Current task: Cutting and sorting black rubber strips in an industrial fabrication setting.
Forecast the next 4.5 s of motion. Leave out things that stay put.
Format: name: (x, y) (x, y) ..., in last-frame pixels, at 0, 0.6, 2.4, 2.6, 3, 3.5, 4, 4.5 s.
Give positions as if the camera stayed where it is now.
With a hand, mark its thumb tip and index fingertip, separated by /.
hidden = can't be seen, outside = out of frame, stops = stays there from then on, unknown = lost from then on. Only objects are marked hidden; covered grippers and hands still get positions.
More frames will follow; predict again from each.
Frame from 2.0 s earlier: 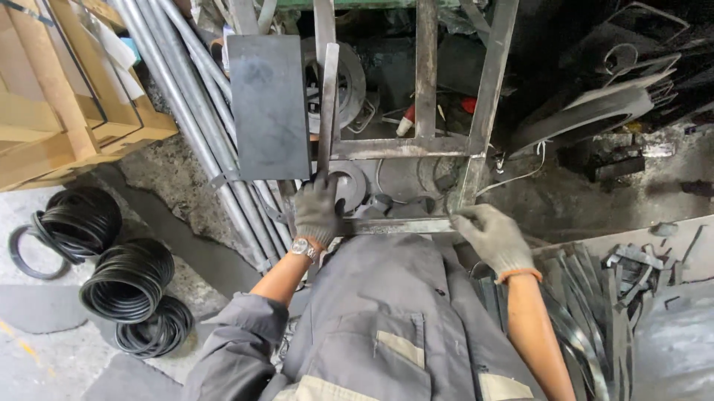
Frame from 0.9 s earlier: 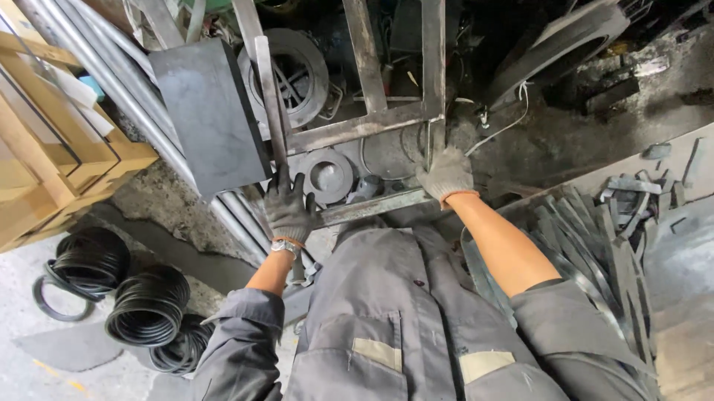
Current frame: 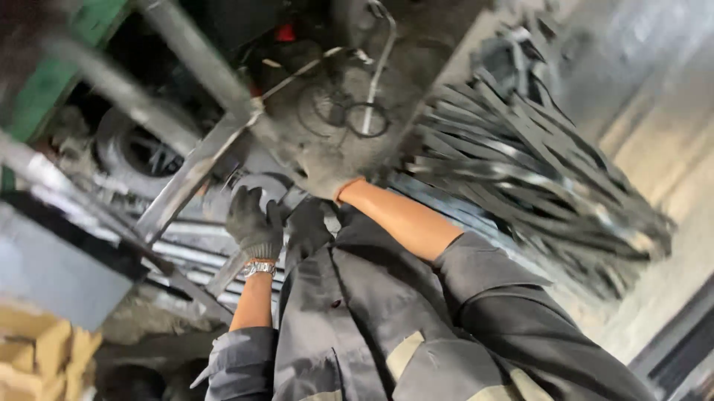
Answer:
left hand: (271, 202)/(256, 190) (345, 165)/(335, 150) unknown
right hand: (297, 177)/(298, 145) (426, 183)/(429, 183) unknown

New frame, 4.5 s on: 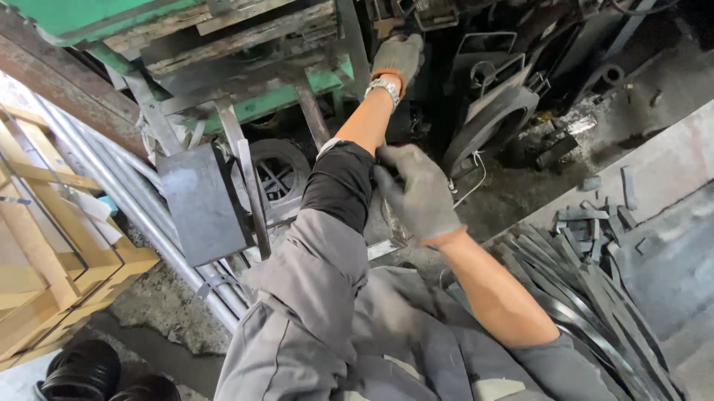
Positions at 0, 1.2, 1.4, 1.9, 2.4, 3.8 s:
long black rubber strip: hidden hidden hidden (602, 356) (602, 356) (636, 378)
left hand: (410, 39)/(408, 51) (417, 62)/(448, 66) (439, 75)/(467, 82) (473, 108)/(493, 120) (495, 190)/(488, 198) (620, 334)/(612, 314)
right hand: (380, 173)/(382, 158) (436, 176)/(436, 175) (432, 178)/(437, 181) (453, 196)/(455, 196) (468, 247)/(470, 253) (604, 346)/(575, 323)

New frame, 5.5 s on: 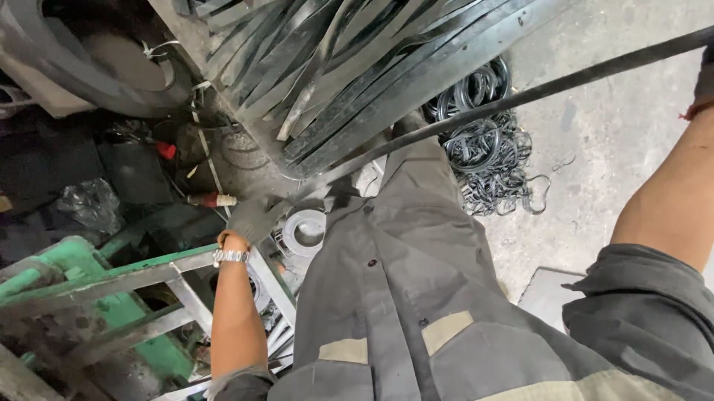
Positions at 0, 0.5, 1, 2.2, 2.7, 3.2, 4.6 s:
long black rubber strip: (513, 100) (509, 45) (493, 49) (459, 46) (452, 43) stops
left hand: (279, 225)/(269, 224) (315, 204)/(304, 207) (340, 168)/(327, 179) (300, 156)/(287, 170) (324, 112)/(318, 126) (388, 67)/(375, 67) (308, 48)/(296, 51)

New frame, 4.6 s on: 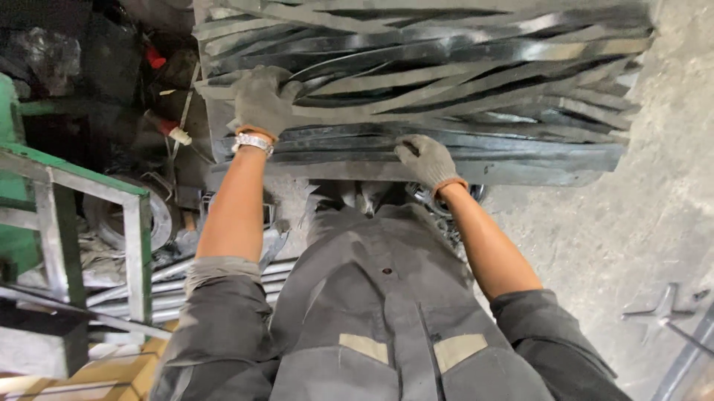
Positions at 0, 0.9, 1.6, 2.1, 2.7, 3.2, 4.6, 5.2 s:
long black rubber strip: hidden (431, 27) (428, 46) (450, 33) (445, 31) (485, 86) (450, 163) (423, 161)
left hand: (297, 85)/(287, 80) (266, 83)/(256, 67) (273, 27)/(259, 29) (311, 68)/(289, 85) (298, 47)/(284, 51) (365, 179)/(370, 162) (267, 162)/(252, 163) (266, 122)/(242, 119)
right hand: (397, 152)/(400, 143) (401, 168)/(403, 160) (405, 164)/(409, 157) (398, 165)/(402, 157) (403, 167)/(406, 158) (391, 121)/(407, 95) (626, 168)/(610, 171) (606, 161)/(608, 160)

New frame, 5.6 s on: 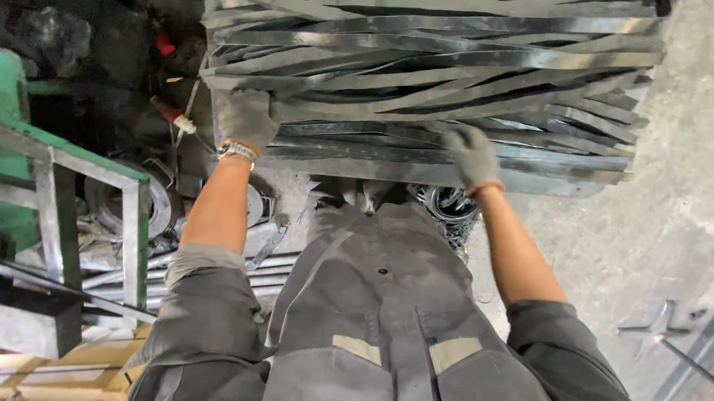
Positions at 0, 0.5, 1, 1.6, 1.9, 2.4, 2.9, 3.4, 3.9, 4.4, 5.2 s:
long black rubber strip: (446, 61) (412, 99) (455, 152) (453, 161) (446, 155) (423, 149) (423, 149) hidden hidden hidden hidden
long black rubber strip: hidden hidden (472, 77) (472, 77) (472, 77) (472, 77) (430, 79) (411, 167) (398, 158) (416, 153) (415, 155)
left hand: (275, 103)/(263, 104) (282, 186)/(281, 190) (217, 182)/(217, 180) (265, 150)/(247, 147) (265, 139)/(249, 137) (252, 123)/(245, 124) (402, 142)/(406, 121) (238, 86)/(265, 81) (221, 136)/(221, 134) (231, 141)/(232, 141) (275, 91)/(260, 99)
right hand: (450, 134)/(456, 126) (459, 64)/(426, 66) outside/(708, 130) (655, 169)/(627, 176) (654, 162)/(629, 166) (561, 135)/(577, 132) (488, 148)/(493, 145) (548, 211)/(551, 216) (582, 191)/(597, 194) (610, 167)/(616, 165) (617, 165)/(627, 160)

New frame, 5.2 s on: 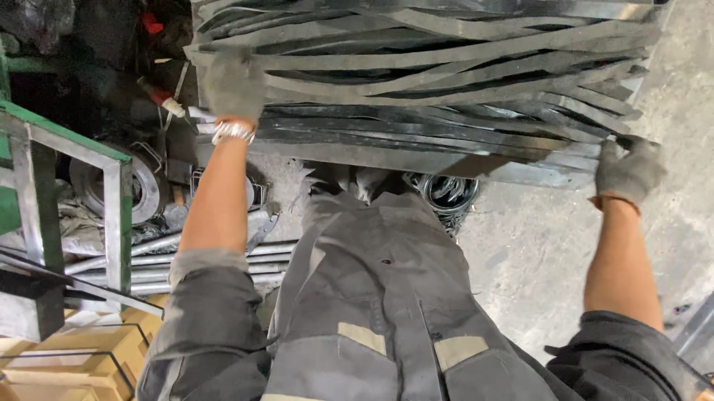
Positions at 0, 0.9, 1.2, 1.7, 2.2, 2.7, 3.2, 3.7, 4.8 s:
long black rubber strip: (435, 51) (523, 42) (487, 121) (467, 149) (437, 146) (426, 143) (419, 143) stops
long black rubber strip: hidden (435, 31) (435, 31) (435, 31) (435, 31) (435, 31) (435, 31) (435, 31) (453, 26)
left hand: (262, 62)/(247, 70) (427, 146)/(429, 126) (369, 184)/(362, 166) (295, 157)/(283, 151) (273, 136)/(258, 126) (256, 124)/(243, 119) (256, 119)/(246, 115) (325, 105)/(315, 80) (291, 52)/(255, 22)
right hand: (610, 149)/(620, 144) (524, 84)/(458, 77) (624, 68)/(602, 59) outside/(696, 148) (641, 169)/(621, 165) (615, 166)/(605, 169) (545, 140)/(554, 138) (484, 98)/(500, 100) (636, 55)/(669, 44)

